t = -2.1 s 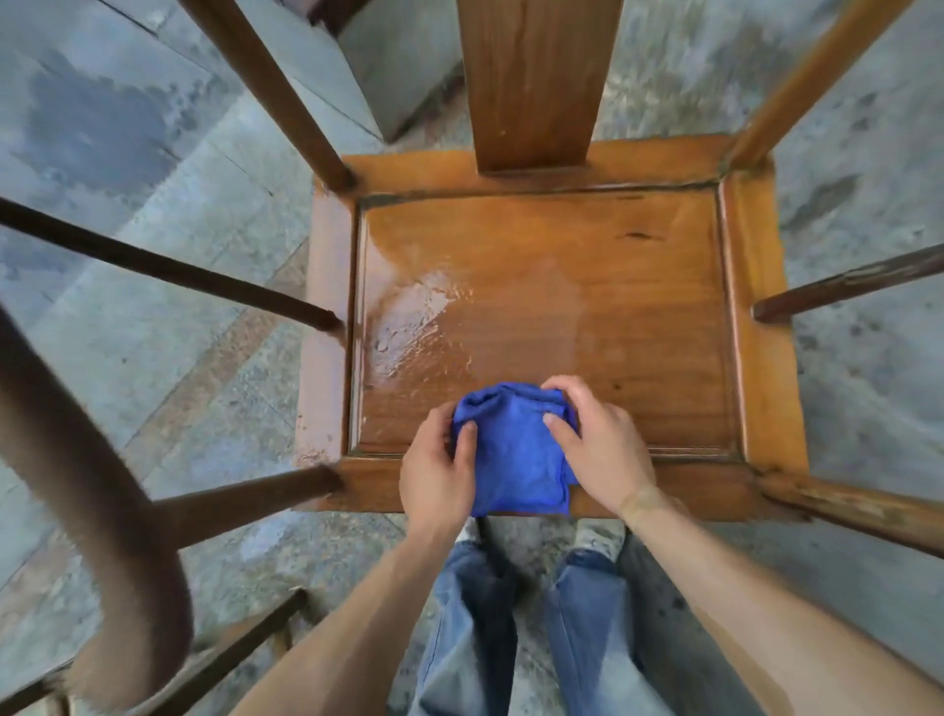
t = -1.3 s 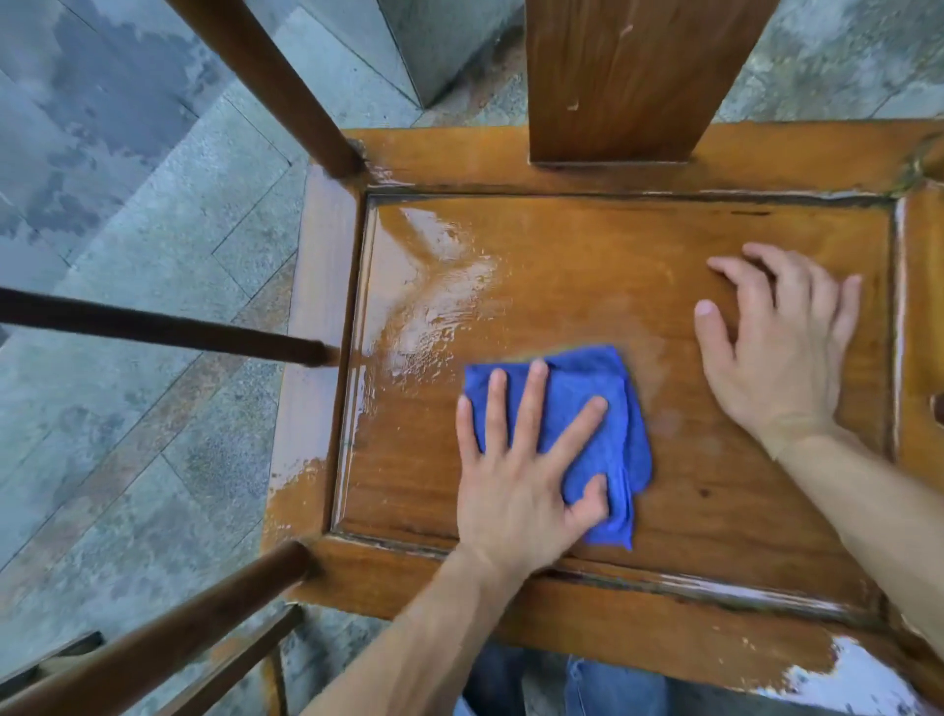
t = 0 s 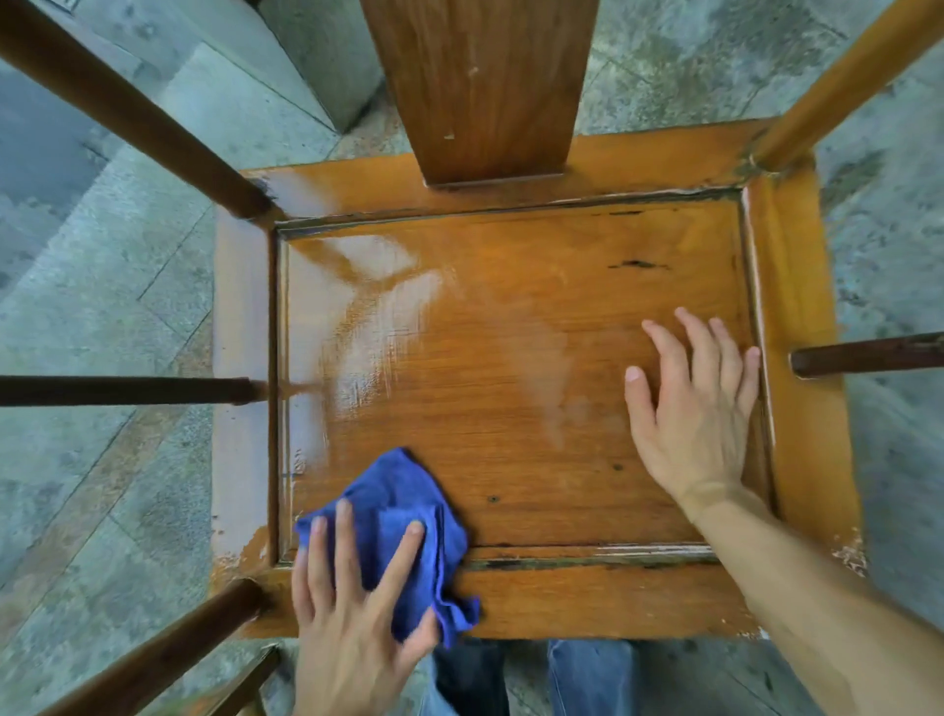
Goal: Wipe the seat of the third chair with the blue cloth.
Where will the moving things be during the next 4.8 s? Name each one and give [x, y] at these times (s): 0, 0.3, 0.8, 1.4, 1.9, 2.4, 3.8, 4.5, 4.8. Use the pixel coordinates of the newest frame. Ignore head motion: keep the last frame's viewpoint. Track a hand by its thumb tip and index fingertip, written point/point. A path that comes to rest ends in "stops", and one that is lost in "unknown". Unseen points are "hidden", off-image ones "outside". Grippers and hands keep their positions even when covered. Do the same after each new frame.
blue cloth: [391, 546] [497, 442] [714, 155] [333, 530] [583, 282] [634, 369] [688, 206] [408, 461] [525, 523]
left hand: [428, 596]/[403, 522] [563, 467]/[525, 380] [724, 142]/[703, 101] [392, 556]/[345, 494] [650, 323]/[637, 243] [652, 413]/[684, 350] [724, 254]/[732, 181] [479, 477]/[424, 417] [558, 571]/[552, 486]
right hand: [642, 371]/[656, 331] [649, 373]/[679, 324] [650, 365]/[686, 312] [637, 376]/[655, 331] [652, 369]/[692, 316] [685, 363]/[728, 317] [710, 309]/[720, 265] [649, 376]/[654, 321] [593, 449]/[604, 404]

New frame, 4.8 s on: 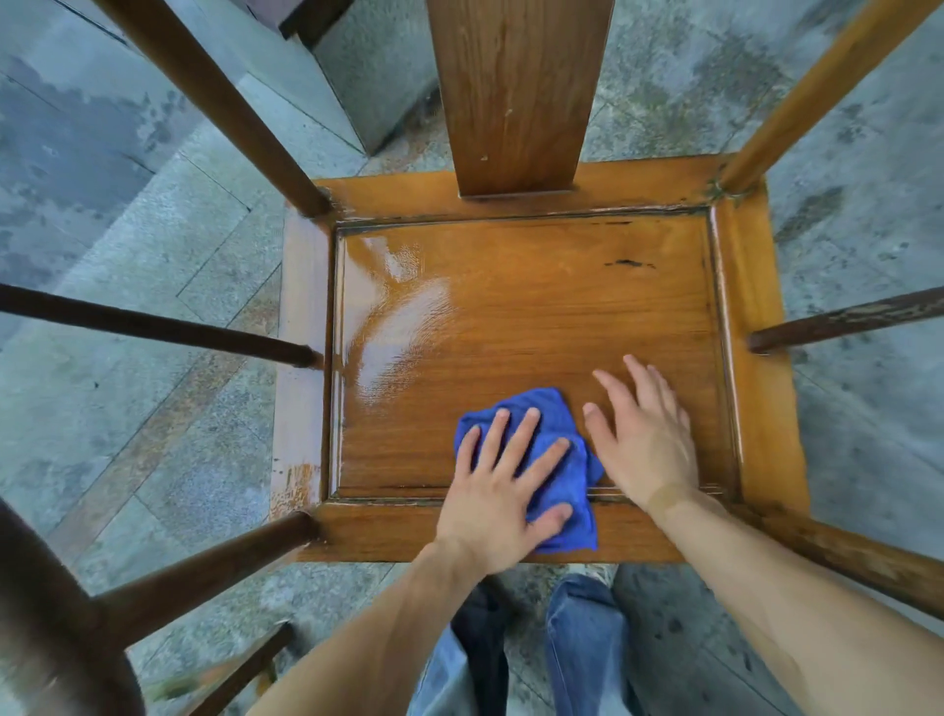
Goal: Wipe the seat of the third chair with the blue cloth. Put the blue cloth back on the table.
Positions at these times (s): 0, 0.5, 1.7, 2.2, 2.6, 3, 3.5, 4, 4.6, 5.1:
left hand: [561, 505]/[556, 437] [475, 455]/[471, 441] unknown
right hand: [591, 405]/[599, 373] [540, 466]/[554, 438] unknown

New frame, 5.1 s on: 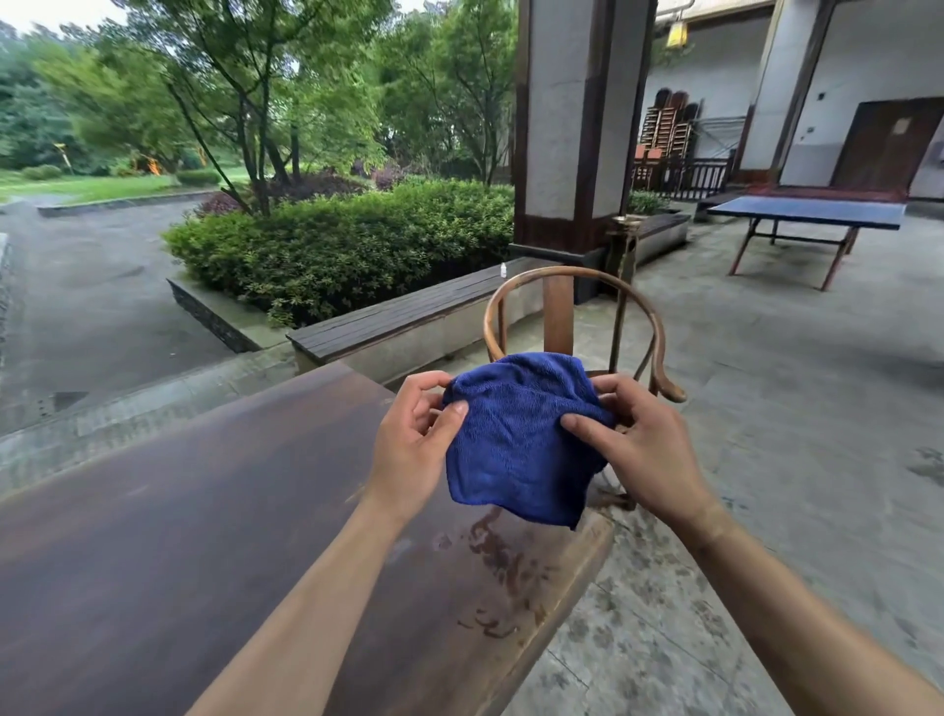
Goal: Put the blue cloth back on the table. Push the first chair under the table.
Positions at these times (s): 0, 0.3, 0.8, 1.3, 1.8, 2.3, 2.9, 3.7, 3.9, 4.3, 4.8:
blue cloth: [525, 435] [474, 343] [449, 305] [493, 268] [494, 320] [514, 487] [509, 533] [528, 480] [528, 480] [528, 480] hidden
left hand: [460, 399]/[455, 380] [431, 333]/[427, 315] [410, 305]/[408, 287] [432, 286]/[435, 270] [445, 340]/[444, 326] [476, 501]/[473, 491] [471, 540]/[464, 533] [461, 367]/[448, 359] [504, 331]/[479, 310] [600, 295]/[579, 265] [742, 285]/[724, 277]
right hand: [557, 412]/[566, 389] [508, 341]/[516, 320] [473, 304]/[476, 288] [486, 281]/[489, 265] [485, 334]/[488, 320] [516, 474]/[511, 465] [514, 509]/[506, 500] [530, 332]/[526, 337] [563, 307]/[557, 287] [660, 280]/[653, 265] [806, 289]/[802, 288]

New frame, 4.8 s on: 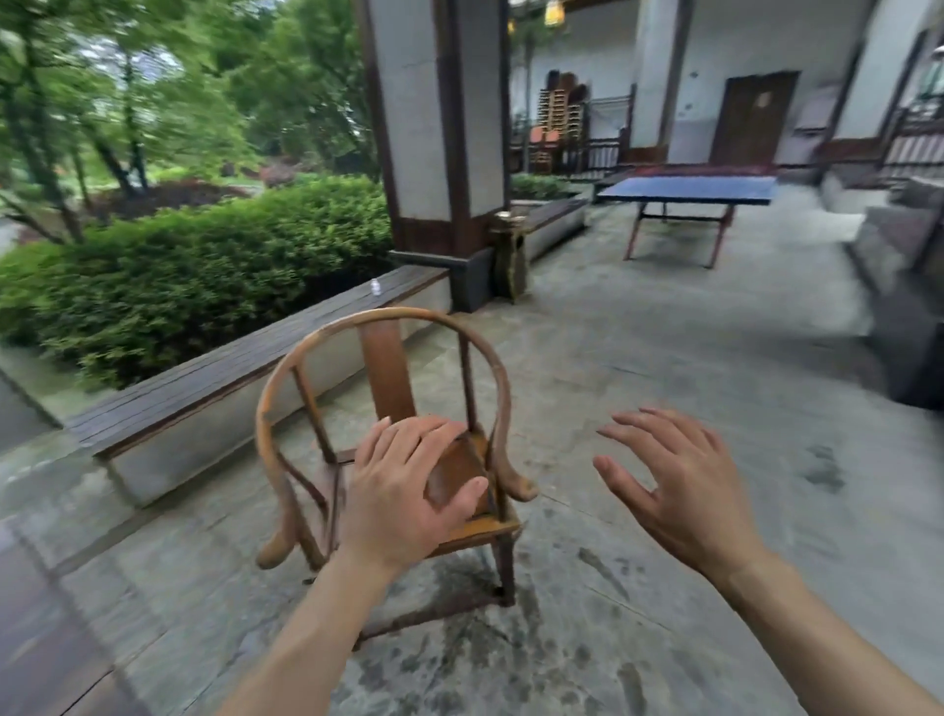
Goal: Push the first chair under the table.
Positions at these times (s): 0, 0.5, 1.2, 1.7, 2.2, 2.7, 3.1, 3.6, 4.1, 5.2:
left hand: [484, 467]/[467, 431] [571, 421]/[558, 398] [596, 346]/[582, 341] [635, 313]/[620, 308] [588, 280]/[574, 280] [539, 258]/[526, 258] [514, 242]/[500, 244] [449, 245]/[436, 249] [386, 252]/[374, 255] [423, 260]/[428, 264]
right hand: [612, 456]/[615, 435] [657, 413]/[664, 404] [647, 346]/[652, 345] [674, 311]/[674, 309] [613, 277]/[612, 278] [564, 252]/[562, 253] [531, 236]/[528, 237] [459, 239]/[454, 240] [388, 246]/[380, 248] [388, 255]/[381, 264]

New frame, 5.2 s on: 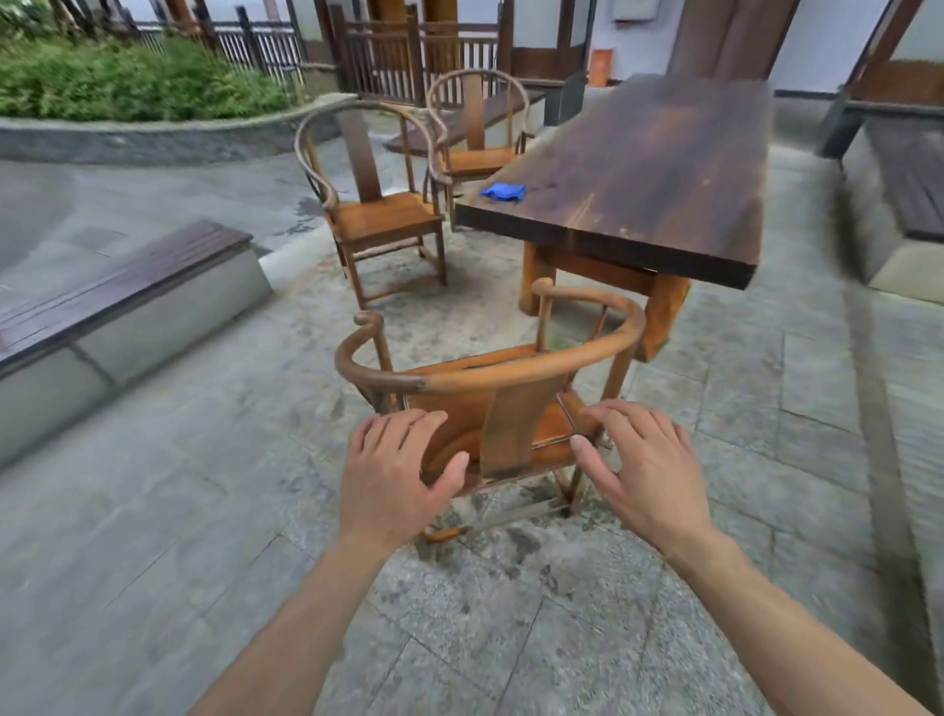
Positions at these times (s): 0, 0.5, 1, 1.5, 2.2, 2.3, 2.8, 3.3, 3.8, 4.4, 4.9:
wooden armchair with curved back: [494, 413] [494, 413] [494, 413] [486, 431] [489, 435] [490, 435] [484, 438] [477, 426] [466, 407] [450, 400] [459, 380]
left hand: [454, 450]/[437, 421] [459, 468]/[448, 448] [452, 490]/[444, 467] [443, 485]/[436, 464] [447, 482]/[440, 462] [447, 483]/[441, 463] [445, 479]/[439, 460] [429, 460]/[422, 440] [413, 432]/[408, 412] [408, 409]/[409, 391] [421, 382]/[421, 362]
right hand: [583, 437]/[590, 415] [561, 447]/[569, 431] [533, 469]/[540, 445] [540, 453]/[547, 428] [548, 448]/[555, 423] [550, 447]/[558, 423] [544, 449]/[550, 423] [530, 442]/[542, 413] [516, 428]/[533, 404] [501, 420]/[526, 398] [504, 404]/[526, 388]

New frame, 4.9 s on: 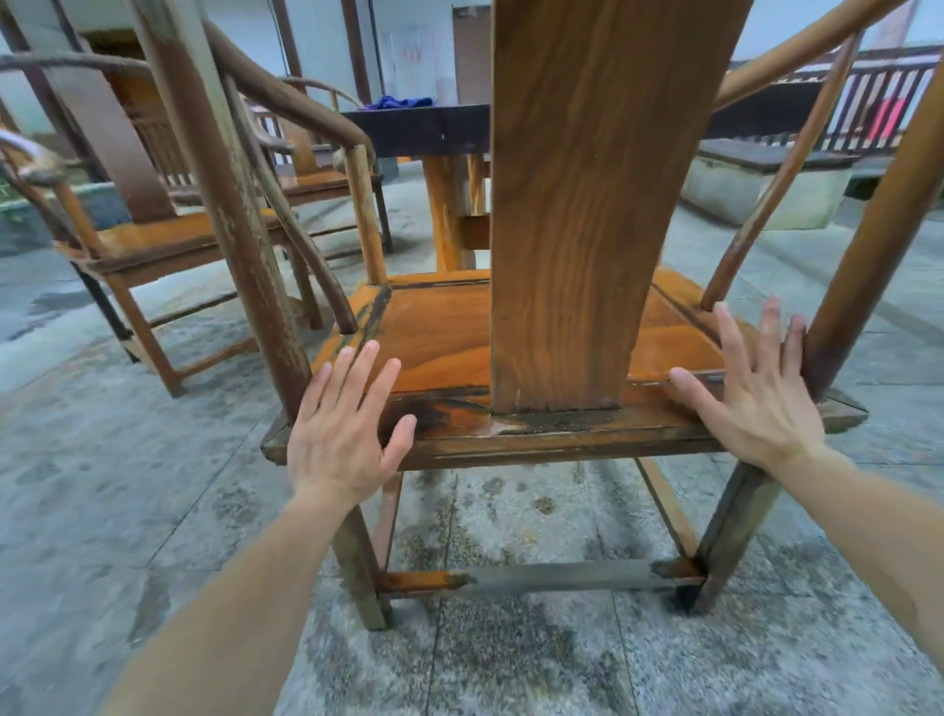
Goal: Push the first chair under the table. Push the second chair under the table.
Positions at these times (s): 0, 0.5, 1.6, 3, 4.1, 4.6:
wooden armchair with curved back: [546, 343] [494, 332] hidden hidden hidden hidden
left hand: [404, 410]/[383, 360] [379, 390]/[369, 346] outside unknown
right hand: [677, 376]/[719, 309] [642, 366]/[685, 308] outside unknown

